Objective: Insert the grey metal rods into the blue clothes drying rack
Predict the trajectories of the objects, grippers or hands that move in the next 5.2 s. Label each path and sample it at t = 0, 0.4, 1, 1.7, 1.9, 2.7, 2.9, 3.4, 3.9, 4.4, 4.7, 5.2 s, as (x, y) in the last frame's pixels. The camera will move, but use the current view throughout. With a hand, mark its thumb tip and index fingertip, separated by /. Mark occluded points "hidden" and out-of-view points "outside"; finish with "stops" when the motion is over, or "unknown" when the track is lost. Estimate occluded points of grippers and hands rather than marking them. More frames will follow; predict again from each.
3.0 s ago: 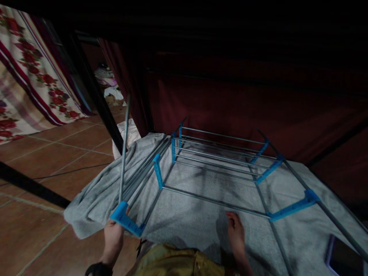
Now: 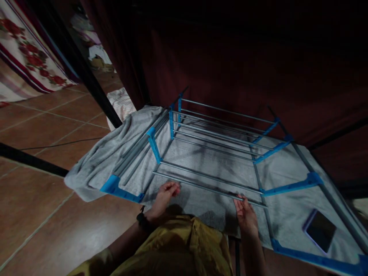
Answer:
grey metal rod: (206, 188) (204, 187) (202, 185) (200, 183) (198, 184) (197, 185) (197, 185) (204, 187) (203, 188) (201, 187) (200, 184) (199, 181)
left hand: (181, 184)/(178, 188) (179, 181)/(177, 178) (168, 172)/(167, 172) (170, 173)/(168, 174) (176, 176)/(171, 179) (187, 185)/(182, 183) (192, 185)/(189, 182) (197, 186)/(193, 186) (199, 188)/(197, 186) (203, 188)/(201, 187) (206, 189)/(204, 186) (213, 186)/(210, 185)
right hand: (245, 199)/(243, 199) (241, 196)/(239, 196) (250, 199)/(250, 199) (251, 196)/(250, 202) (250, 196)/(251, 201) (246, 195)/(248, 201) (244, 195)/(245, 199) (241, 197)/(244, 203) (241, 197)/(243, 202) (241, 198)/(241, 201) stops

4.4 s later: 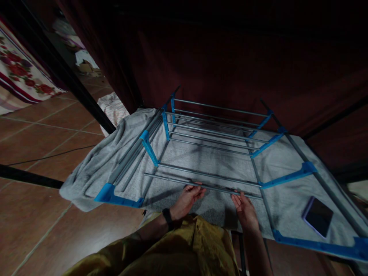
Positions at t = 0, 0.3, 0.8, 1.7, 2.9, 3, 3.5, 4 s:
grey metal rod: (201, 186) (200, 183) (198, 180) (165, 158) (208, 104) (215, 103) (225, 166) (205, 181)
left hand: (202, 187)/(200, 186) (205, 187)/(203, 185) (212, 184)/(208, 184) (206, 175)/(203, 166) (203, 182)/(205, 177) (198, 180)/(199, 176) (180, 183)/(184, 179) (171, 187)/(179, 181)
right hand: (241, 192)/(241, 196) (241, 193)/(242, 195) (240, 192)/(242, 194) (222, 186)/(219, 192) (203, 194)/(202, 191) (207, 191)/(205, 189) (226, 186)/(226, 183) (232, 185)/(233, 185)

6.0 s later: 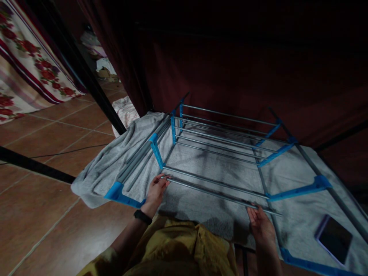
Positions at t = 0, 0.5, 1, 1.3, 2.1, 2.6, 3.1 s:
grey metal rod: (212, 192) (212, 193) (208, 190) (204, 189) stops
left hand: (167, 177)/(163, 176) (173, 178)/(170, 179) (175, 180)/(173, 178) (175, 181)/(173, 178) unknown
right hand: (252, 202)/(252, 197) (254, 206)/(255, 202) (257, 202)/(257, 207) (256, 200)/(260, 210) (263, 202)/(265, 208) (265, 202)/(265, 210) (260, 202)/(262, 209)

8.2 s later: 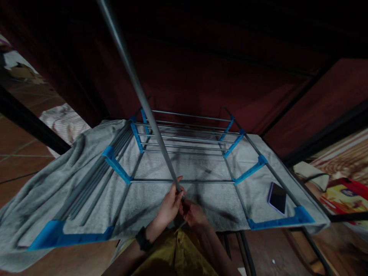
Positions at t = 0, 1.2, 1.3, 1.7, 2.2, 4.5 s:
grey metal rod: (149, 115) (181, 183) (179, 187) (181, 190) (181, 192) (187, 194)
left hand: (182, 191)/(182, 178) (146, 200)/(157, 190) (145, 202)/(157, 192) (147, 201)/(157, 194) (149, 196)/(154, 195) (141, 193)/(132, 191)
right hand: (180, 198)/(184, 200) (215, 183)/(217, 182) (218, 183)/(220, 183) (221, 186)/(223, 186) (222, 188)/(223, 188) unknown

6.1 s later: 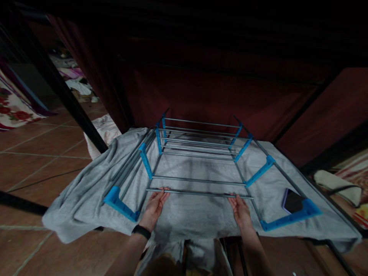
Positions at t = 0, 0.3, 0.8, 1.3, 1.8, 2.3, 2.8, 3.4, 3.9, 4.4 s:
grey metal rod: (199, 193) (198, 193) (201, 193) (199, 192) (196, 191) (195, 191) (195, 192) (191, 194) (190, 195) (184, 193)
left hand: (165, 192)/(162, 190) (166, 191)/(161, 192) (172, 191)/(168, 191) (173, 191)/(168, 192) (172, 189)/(166, 193) (171, 187)/(165, 195) (177, 192)/(174, 191) (175, 191)/(171, 193) (184, 195)/(181, 194) (183, 194)/(178, 196)

